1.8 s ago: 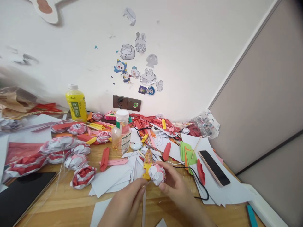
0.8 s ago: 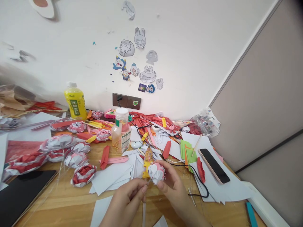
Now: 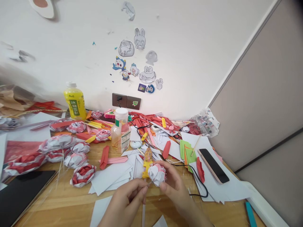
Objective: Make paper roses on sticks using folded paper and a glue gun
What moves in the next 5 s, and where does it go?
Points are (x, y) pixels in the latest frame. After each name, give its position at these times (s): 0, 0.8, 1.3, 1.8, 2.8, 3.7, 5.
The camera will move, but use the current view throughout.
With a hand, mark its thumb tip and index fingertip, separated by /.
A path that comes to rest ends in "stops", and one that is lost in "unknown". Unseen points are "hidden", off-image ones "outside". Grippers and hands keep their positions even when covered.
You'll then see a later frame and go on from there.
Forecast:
pink and white paper rose on a stick: (157, 173) (157, 175) (157, 175) (158, 176) (164, 168) (164, 168) (160, 168)
left hand: (148, 187)/(148, 198) (147, 188)/(149, 200) (148, 190)/(151, 199) (148, 192)/(149, 203) (142, 203)/(153, 196) (138, 201)/(152, 196) (153, 191)/(153, 206)
right hand: (162, 184)/(157, 164) (162, 183)/(156, 165) (161, 183)/(156, 167) (163, 185)/(158, 168) (164, 173)/(164, 160) (166, 173)/(164, 159) (150, 187)/(141, 189)

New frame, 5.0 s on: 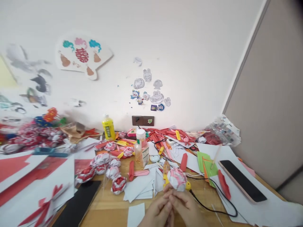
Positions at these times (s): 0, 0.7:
pink and white paper rose on a stick: (177, 178) (178, 168)
left hand: (173, 199)/(176, 216) (110, 185)/(107, 182)
right hand: (170, 195)/(163, 197) (178, 185)/(172, 194)

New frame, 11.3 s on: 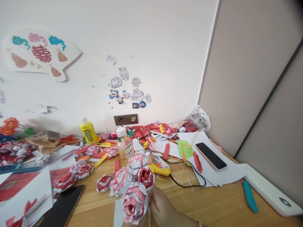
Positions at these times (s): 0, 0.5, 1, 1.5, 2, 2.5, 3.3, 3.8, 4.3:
bunch of paper roses on sticks: (134, 183) (135, 181) (125, 172) (145, 166) (141, 171) (138, 177) (136, 176) (108, 168) (85, 161)
right hand: (145, 194)/(135, 193) (146, 194)/(136, 200) (145, 188)/(143, 178) (146, 183)/(140, 182) unknown

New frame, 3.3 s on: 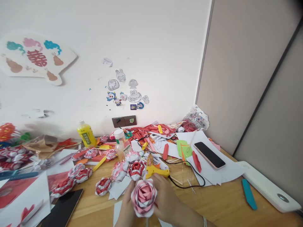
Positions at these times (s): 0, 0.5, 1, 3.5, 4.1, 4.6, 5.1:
bunch of paper roses on sticks: (135, 178) (106, 171) (84, 165) (100, 164) stops
red and white paper rose head: (77, 170) (77, 170) (77, 170) (77, 170) (78, 164) (95, 164) (131, 185)
right hand: (144, 197)/(143, 197) (144, 196)/(143, 199) (143, 201)/(143, 207) (145, 201)/(145, 209) (141, 201)/(145, 208) (142, 197)/(146, 205) (146, 195)/(148, 203)

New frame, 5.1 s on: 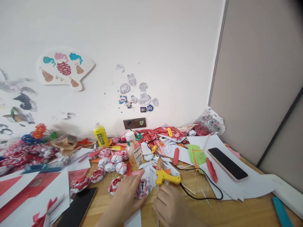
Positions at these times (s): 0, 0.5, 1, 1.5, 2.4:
red and white paper rose head: (141, 189) (149, 202) (149, 199) (146, 189) (147, 190)
left hand: (143, 194)/(145, 172) (148, 217)/(154, 191) (150, 205)/(152, 190) (148, 197)/(146, 182) (148, 196)/(149, 181)
right hand: (157, 201)/(159, 210) (170, 179)/(170, 186) (212, 208)/(210, 213) outside (212, 226)/outside

